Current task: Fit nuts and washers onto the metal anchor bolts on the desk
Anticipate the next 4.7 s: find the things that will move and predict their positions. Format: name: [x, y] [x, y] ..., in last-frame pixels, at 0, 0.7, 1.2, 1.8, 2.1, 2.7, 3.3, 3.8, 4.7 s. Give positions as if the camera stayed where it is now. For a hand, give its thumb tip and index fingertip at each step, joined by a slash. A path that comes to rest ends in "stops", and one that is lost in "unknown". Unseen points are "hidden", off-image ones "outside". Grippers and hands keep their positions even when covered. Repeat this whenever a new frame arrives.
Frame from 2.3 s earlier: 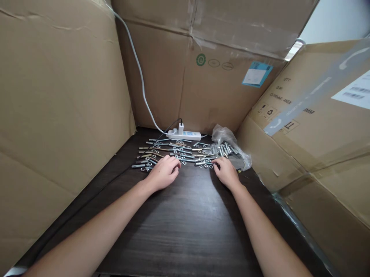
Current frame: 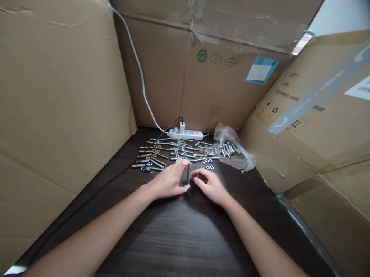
silver sleeve anchor bolt: [188, 175] [188, 174] [193, 180] stops
flat metal washer: [212, 168] [212, 168] [197, 170] [199, 170] [198, 172] [195, 172] [193, 173] stops
left hand: [187, 186]/[193, 167] [187, 185]/[192, 166] [191, 190]/[198, 172] [192, 193]/[200, 172] [191, 193]/[199, 175] [191, 192]/[197, 170] [193, 193]/[194, 171] stops
right hand: [197, 178]/[193, 176] [214, 169]/[214, 169] [200, 169]/[200, 172] [201, 169]/[201, 169] [200, 169]/[199, 169] [197, 171]/[193, 174] [209, 168]/[207, 166] [208, 170]/[208, 169] [212, 167]/[210, 167]

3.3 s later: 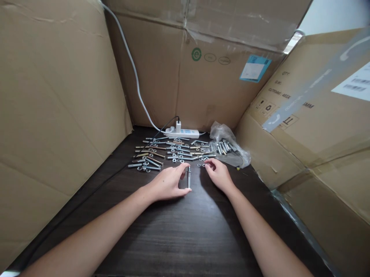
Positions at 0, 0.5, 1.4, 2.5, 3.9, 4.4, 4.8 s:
thin split lock washer: [199, 165] [199, 165] [199, 165] [194, 168] [192, 170] hidden hidden
right hand: [206, 166]/[203, 164] [205, 168]/[205, 167] [208, 165]/[206, 165] [196, 169]/[195, 171] [194, 169]/[194, 171] [207, 165]/[206, 165] [208, 168]/[207, 166]

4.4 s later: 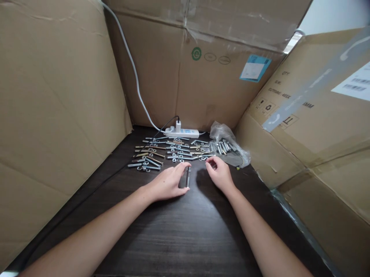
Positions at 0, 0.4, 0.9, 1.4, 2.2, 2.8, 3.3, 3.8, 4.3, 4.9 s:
small hex nut: hidden [207, 166] [199, 164] [195, 166] [195, 169] [192, 172] [192, 172] [192, 170] [192, 170] [193, 166]
right hand: [207, 165]/[205, 165] [208, 167]/[207, 166] [199, 166]/[197, 165] [198, 166]/[193, 165] [197, 167]/[193, 165] [193, 171]/[189, 170] [193, 172]/[189, 171] [193, 171]/[189, 172] [194, 170]/[192, 171] [196, 168]/[194, 166]

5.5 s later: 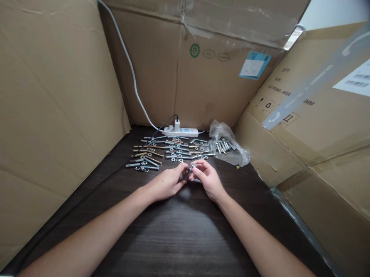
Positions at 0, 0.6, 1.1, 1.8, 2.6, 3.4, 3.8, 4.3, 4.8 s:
silver sleeve anchor bolt: [188, 175] [187, 176] [188, 183] [188, 182] [187, 180] [188, 179] [189, 179] [190, 182] [189, 182]
left hand: [185, 182]/[190, 173] [186, 185]/[197, 165] [187, 193]/[195, 170] [186, 192]/[194, 171] [184, 190]/[193, 168] [185, 188]/[196, 173] [186, 188]/[197, 171] [186, 191]/[198, 178] [186, 191]/[197, 177]

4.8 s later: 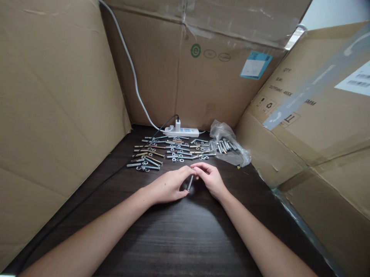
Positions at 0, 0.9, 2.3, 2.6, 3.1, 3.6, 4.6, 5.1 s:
silver sleeve anchor bolt: [190, 182] [190, 180] [191, 182] [191, 182] [190, 182] [188, 183] [191, 173] [192, 172]
small hex nut: hidden [196, 165] [196, 169] [195, 169] [194, 170] [192, 169] [188, 169] [188, 167]
left hand: [187, 191]/[198, 177] [187, 190]/[198, 177] [188, 193]/[198, 177] [188, 192]/[198, 176] [188, 194]/[196, 172] [185, 193]/[193, 172] [187, 173]/[189, 171] [187, 165]/[186, 167]
right hand: [194, 169]/[191, 168] [197, 168]/[196, 163] [198, 168]/[196, 166] [198, 168]/[196, 166] [195, 170]/[194, 167] [192, 172]/[188, 169] [189, 169]/[188, 174] [188, 165]/[188, 168]

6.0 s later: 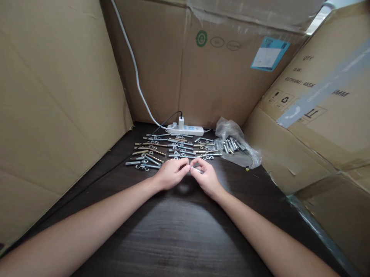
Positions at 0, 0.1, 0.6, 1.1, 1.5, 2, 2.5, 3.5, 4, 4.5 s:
left hand: [190, 166]/[185, 173] [190, 167]/[188, 172] [191, 162]/[183, 170] [189, 164]/[186, 169] [187, 166]/[185, 170] [190, 162]/[184, 171] [191, 162]/[183, 170] [190, 163]/[186, 172] [190, 167]/[193, 164] [192, 164]/[186, 171]

